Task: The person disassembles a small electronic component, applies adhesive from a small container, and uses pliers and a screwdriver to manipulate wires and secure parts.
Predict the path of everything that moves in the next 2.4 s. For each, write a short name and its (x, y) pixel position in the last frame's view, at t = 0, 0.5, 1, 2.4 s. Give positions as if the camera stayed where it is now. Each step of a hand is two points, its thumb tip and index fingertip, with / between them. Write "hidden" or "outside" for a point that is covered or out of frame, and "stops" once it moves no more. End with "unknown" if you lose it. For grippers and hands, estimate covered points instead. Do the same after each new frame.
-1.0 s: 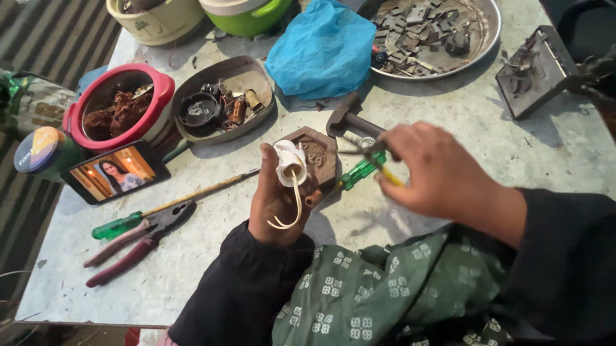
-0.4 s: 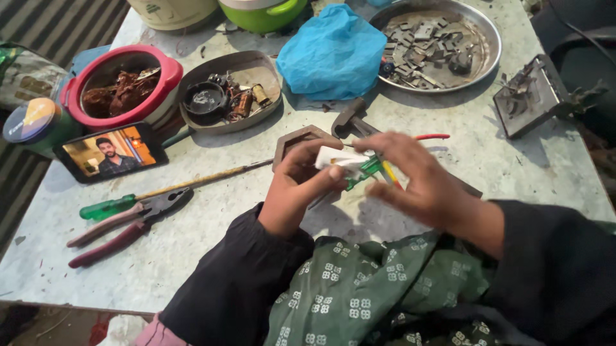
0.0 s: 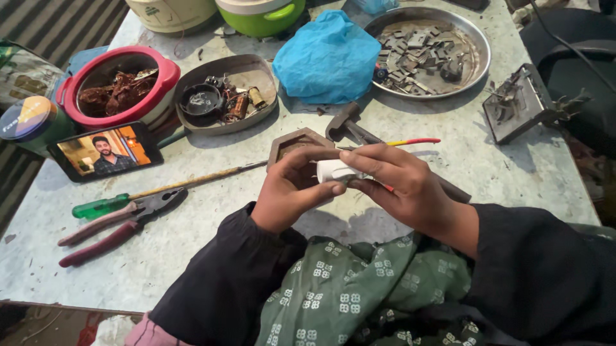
white plug adapter with wires: (337, 170) (335, 163) (342, 174) (372, 182)
left hand: (338, 189)/(338, 155) (335, 181)/(333, 154) (348, 197)/(347, 161) (321, 180)/(339, 162)
right hand: (354, 187)/(345, 156) (367, 183)/(363, 159) (373, 192)/(372, 181) (396, 164)/(399, 160)

